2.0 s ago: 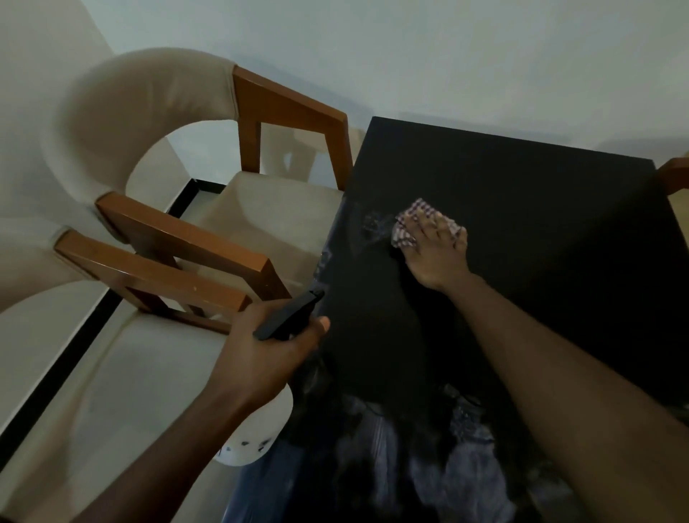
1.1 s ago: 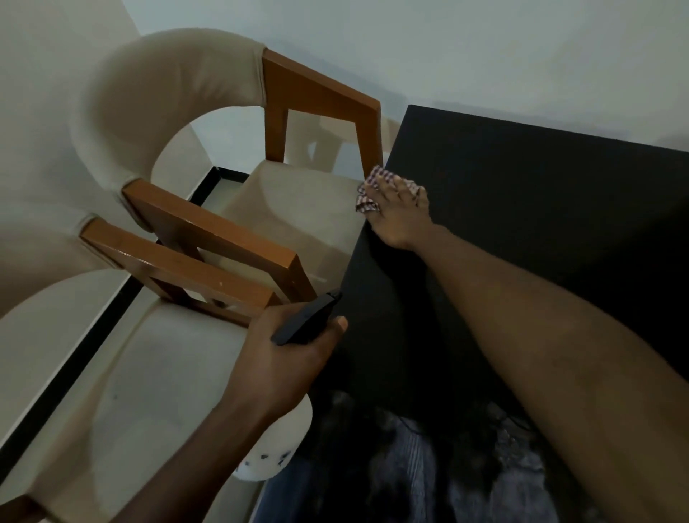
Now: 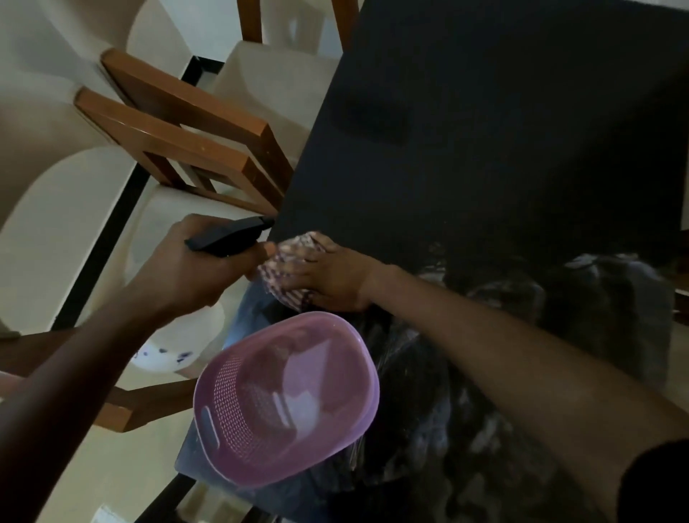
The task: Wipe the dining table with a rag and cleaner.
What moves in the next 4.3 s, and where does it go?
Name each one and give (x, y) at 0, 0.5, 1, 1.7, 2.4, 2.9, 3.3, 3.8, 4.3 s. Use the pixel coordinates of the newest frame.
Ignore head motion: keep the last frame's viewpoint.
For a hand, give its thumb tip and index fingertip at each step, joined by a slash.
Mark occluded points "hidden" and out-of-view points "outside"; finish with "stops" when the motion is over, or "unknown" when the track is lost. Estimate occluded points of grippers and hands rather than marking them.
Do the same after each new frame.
checkered cleaning rag: (293, 267) (458, 235) (536, 321) (548, 370) (453, 324) (674, 283) (568, 346) (651, 290) (462, 341)
white spray bottle with black nozzle: (194, 313) (296, 374) outside outside (526, 493) (568, 513) (578, 505) (553, 491) outside
left hand: (266, 244)/(259, 257) (387, 274)/(370, 292) (541, 449)/(496, 478) (566, 413)/(560, 452) (571, 381)/(565, 409) (635, 419)/(600, 453) (644, 421)/(641, 451) (619, 402)/(586, 427) (573, 445)/(548, 457)
right hand: (306, 292)/(278, 273) (442, 273)/(435, 234) (534, 357)/(510, 315) (565, 421)/(534, 377) (470, 383)/(448, 346) (654, 312)/(654, 268) (551, 402)/(537, 354) (629, 317)/(630, 273) (458, 396)/(438, 356)

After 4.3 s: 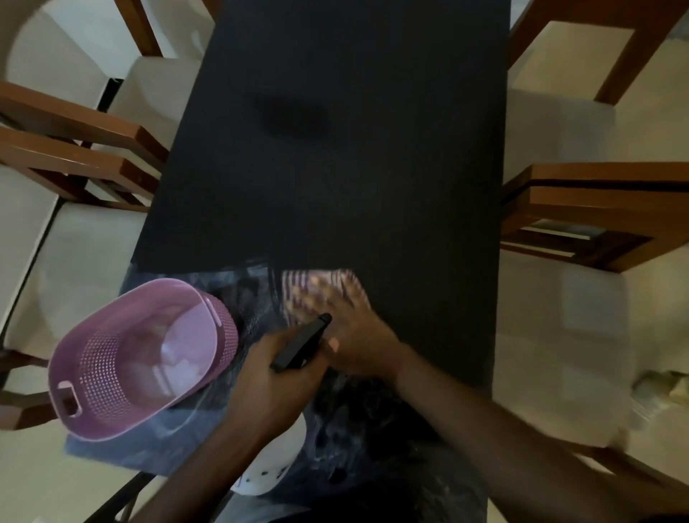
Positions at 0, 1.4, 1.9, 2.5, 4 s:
checkered cleaning rag: (320, 292) (383, 416) (355, 504) (378, 499) outside
white spray bottle with black nozzle: (276, 426) outside outside outside outside
left hand: (331, 339)/(327, 357) outside outside outside outside
right hand: (318, 340)/(301, 308) (351, 437)/(370, 393) outside/(335, 493) outside/(347, 494) outside

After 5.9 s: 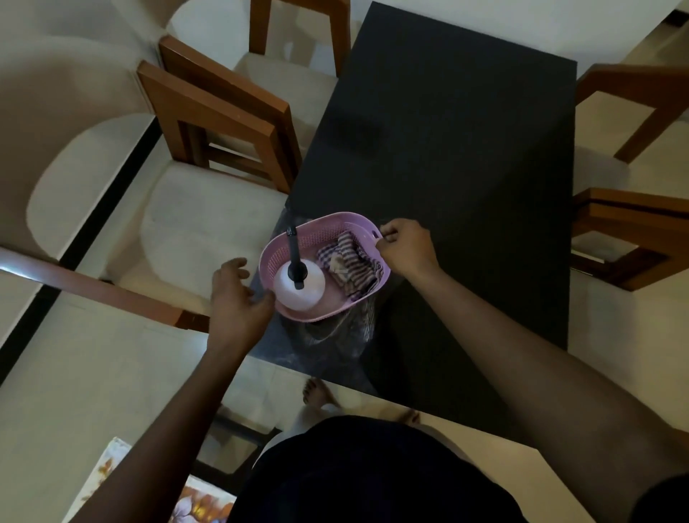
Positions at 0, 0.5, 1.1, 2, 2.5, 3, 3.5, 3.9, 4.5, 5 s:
checkered cleaning rag: (349, 264) (349, 264) (349, 264) (534, 325) (564, 295) (443, 303) (407, 297) (383, 312) (346, 350) (365, 257)
white spray bottle with black nozzle: (298, 278) (298, 278) (298, 278) (298, 278) (446, 291) (308, 379) (312, 381) (307, 389) (292, 386) (283, 389)
pink plastic basket: (324, 266) (379, 266) (556, 320) (548, 318) stops
left hand: (278, 290)/(246, 262) (321, 280)/(325, 285) (500, 314)/(502, 312) (578, 309)/(546, 281) (568, 292)/(563, 270) (369, 325)/(367, 336) (368, 321)/(362, 334) (361, 322)/(357, 329) (336, 308)/(334, 314) (316, 312)/(316, 319)
right hand: (382, 244)/(378, 234) (438, 249)/(432, 244) (617, 319)/(606, 323) (551, 316)/(549, 308) (598, 291)/(589, 270) (437, 293)/(446, 275) (397, 334)/(395, 294) (383, 348)/(372, 307) (344, 387)/(323, 354) (357, 285)/(350, 252)

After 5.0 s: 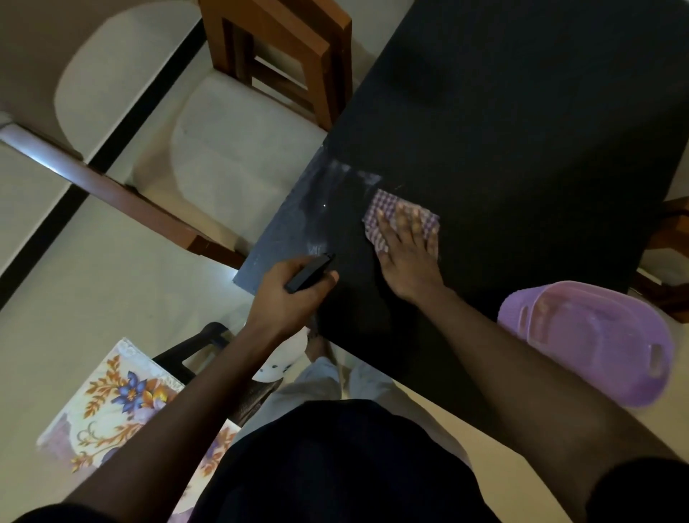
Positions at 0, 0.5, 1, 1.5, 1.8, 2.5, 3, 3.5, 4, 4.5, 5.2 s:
checkered cleaning rag: (398, 221) (352, 301) (318, 201) (351, 220) (332, 148) (314, 280) (306, 236) (384, 380) outside (601, 352) (598, 348)
white spray bottle with black nozzle: (284, 334) (262, 323) (241, 328) (241, 326) (228, 336) (236, 340) (242, 343) (334, 329) (593, 382) (594, 341) (563, 334)
left hand: (332, 272)/(331, 279) (298, 255)/(294, 266) (275, 260)/(272, 274) (273, 257)/(269, 265) (257, 261)/(255, 275) (264, 269)/(262, 281) (277, 277)/(277, 287) (388, 276)/(376, 291) outside/(675, 343) (652, 356)/(654, 310) (566, 349)/(579, 288)
right hand: (383, 250)/(383, 212) (357, 332)/(337, 303) (305, 228)/(299, 193) (357, 248)/(343, 222) (316, 173)/(315, 143) (333, 298)/(310, 267) (301, 267)/(289, 233) (408, 386)/(388, 370) outside (606, 330)/(597, 328) (680, 317)/(680, 295)

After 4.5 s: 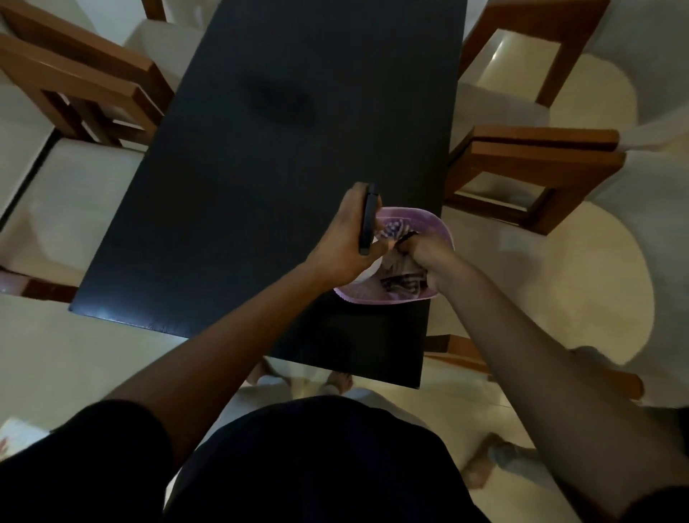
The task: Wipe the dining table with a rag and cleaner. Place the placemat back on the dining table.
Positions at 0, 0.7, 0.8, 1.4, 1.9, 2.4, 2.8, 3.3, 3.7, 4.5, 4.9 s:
floral placemat stack: (19, 437) (19, 437) (19, 437) (19, 437) (19, 437) outside (58, 507) outside outside (161, 255) (198, 217)
left hand: (392, 240)/(378, 203) (342, 262)/(330, 207) (315, 251)/(297, 209) (22, 412)/outside outside outside outside outside outside (20, 306)/(35, 284) (86, 239)/(94, 222)
right hand: (398, 241)/(395, 244) (412, 204)/(409, 188) (396, 181)/(392, 164) (72, 340)/(62, 323) outside (29, 511)/(41, 482) (73, 485)/(95, 457) (73, 476)/(62, 478) (55, 458)/(48, 449) (219, 272)/(221, 258) (248, 243)/(249, 230)

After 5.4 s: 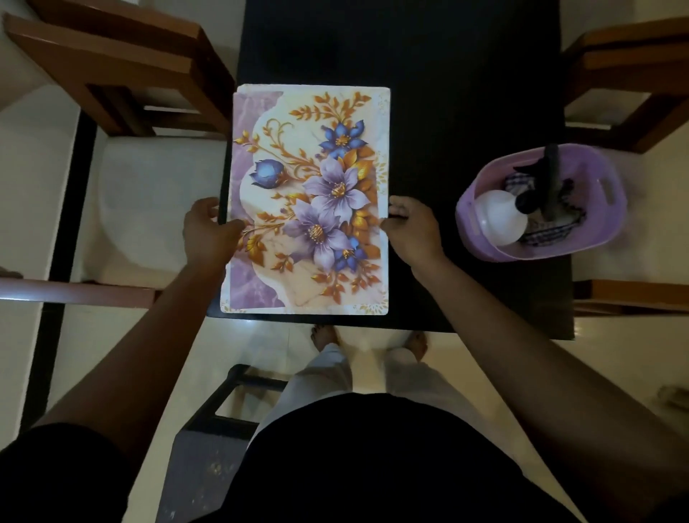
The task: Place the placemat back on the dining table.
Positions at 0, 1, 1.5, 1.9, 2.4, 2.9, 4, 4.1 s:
pink plastic basket: (541, 203) (515, 202) (459, 206) (302, 317) (192, 501) (211, 502) (218, 495) (218, 495)
left hand: (249, 226)/(227, 211) (488, 220)/(489, 218) (418, 262)/(422, 255) (247, 438)/(252, 430) outside outside outside outside
right hand: (380, 222)/(384, 204) (631, 187)/(615, 190) (564, 181)/(551, 171) (364, 303)/(355, 296) (208, 486)/(200, 490) (219, 478)/(212, 483) (207, 505)/(203, 483) (205, 511)/(201, 490)

